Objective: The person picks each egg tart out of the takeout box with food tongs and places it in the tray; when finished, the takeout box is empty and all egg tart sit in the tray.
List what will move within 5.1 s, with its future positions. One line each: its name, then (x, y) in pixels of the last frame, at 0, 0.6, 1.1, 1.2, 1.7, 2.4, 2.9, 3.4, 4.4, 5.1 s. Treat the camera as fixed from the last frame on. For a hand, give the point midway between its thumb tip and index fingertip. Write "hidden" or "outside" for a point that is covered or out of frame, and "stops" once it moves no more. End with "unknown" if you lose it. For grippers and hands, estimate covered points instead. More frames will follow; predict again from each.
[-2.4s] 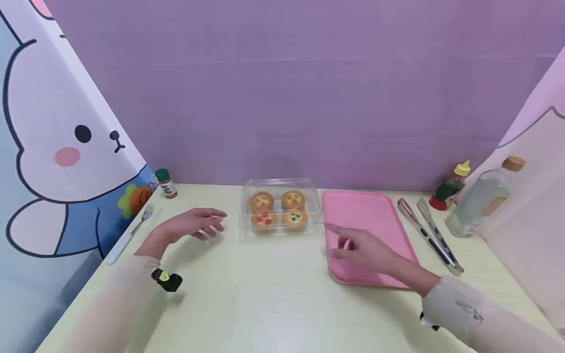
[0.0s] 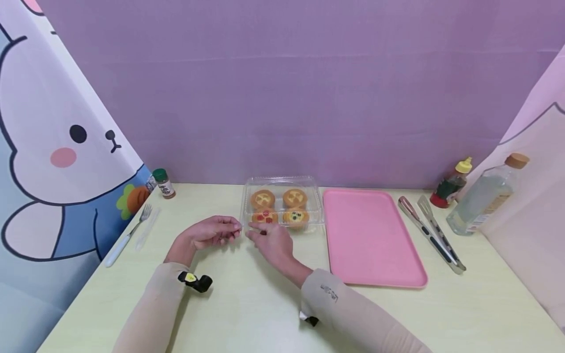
clear plastic takeout box with hinged lid: (282, 204) (281, 204) (282, 205) (282, 204) (282, 204) (282, 204) (282, 204) (281, 203) (288, 198) (288, 191)
right hand: (244, 229) (241, 227) (242, 228) (242, 228) (241, 226) (242, 224) (241, 223) (241, 222) (242, 187) (243, 165)

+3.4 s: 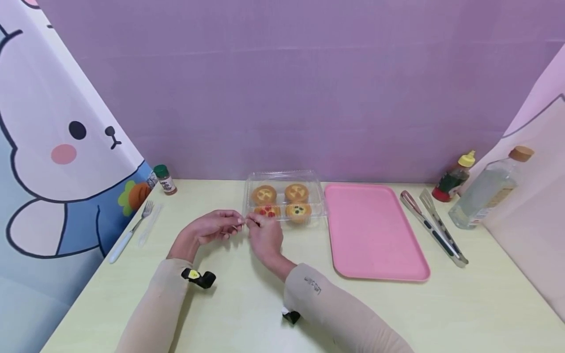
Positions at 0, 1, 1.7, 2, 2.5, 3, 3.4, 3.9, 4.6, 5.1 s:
clear plastic takeout box with hinged lid: (283, 198) (290, 193) (291, 187) stops
right hand: (244, 218) (245, 183) (244, 160) (246, 150) (293, 162) (401, 194) (443, 222) (436, 237) (438, 232) (438, 230)

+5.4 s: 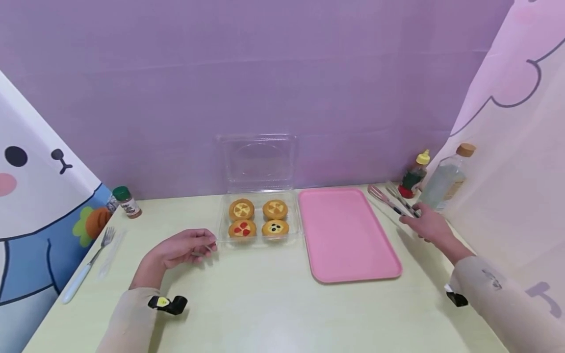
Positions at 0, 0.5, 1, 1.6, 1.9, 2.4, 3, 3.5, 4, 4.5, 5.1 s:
metal food tongs: (403, 207) (398, 203) (366, 198) (323, 205) (309, 205) (289, 207) (280, 208) (273, 211) stops
right hand: (404, 215) (398, 206) (366, 198) (327, 208) (311, 207) (291, 208) (279, 212) (273, 214) stops

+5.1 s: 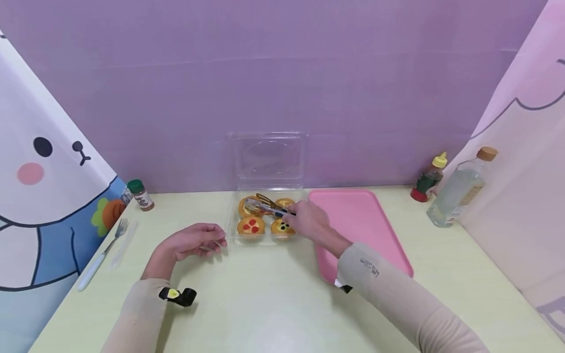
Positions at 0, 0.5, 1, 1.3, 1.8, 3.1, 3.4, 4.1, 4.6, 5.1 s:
metal food tongs: (280, 210) (280, 209) (281, 208) (282, 207) (283, 207) (293, 196) (306, 193) (347, 188) (360, 195) (355, 201)
egg tart with yellow fruit pieces: (250, 207) (249, 207) (250, 207) (249, 207) (251, 206) (258, 192) (270, 188) (310, 180) (327, 187) (321, 200)
right hand: (282, 215) (282, 213) (282, 215) (283, 212) (285, 212) (300, 203) (315, 200) (357, 198) (370, 205) (365, 210)

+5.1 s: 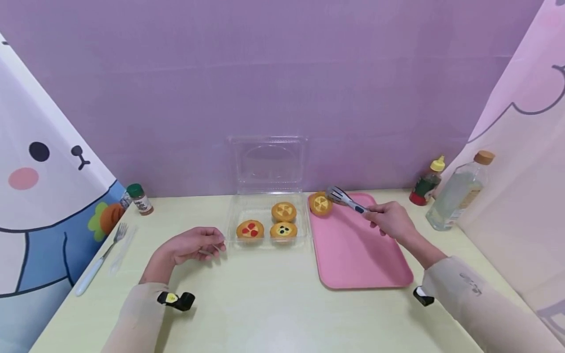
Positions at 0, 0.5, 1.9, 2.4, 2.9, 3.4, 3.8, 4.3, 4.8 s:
metal food tongs: (355, 205) (361, 207) (360, 189) (338, 202) (324, 208) (313, 207) (310, 211) stops
right hand: (364, 214) (369, 217) (367, 205) (341, 206) (328, 214) (314, 212) (311, 213) (310, 212) (313, 219)

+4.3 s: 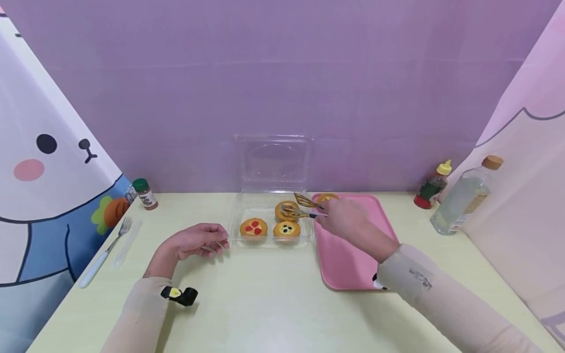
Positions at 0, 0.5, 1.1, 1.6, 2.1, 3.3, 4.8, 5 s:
metal food tongs: (312, 210) (310, 211) (307, 212) (306, 212) (306, 208) (330, 204) (388, 205) (389, 208)
egg tart with yellow fruit pieces: (287, 211) (287, 210) (283, 209) (280, 208) (279, 206) (297, 194) (358, 193) (360, 196)
right hand: (314, 212) (317, 219) (312, 219) (311, 216) (312, 215) (339, 212) (398, 215) (399, 217)

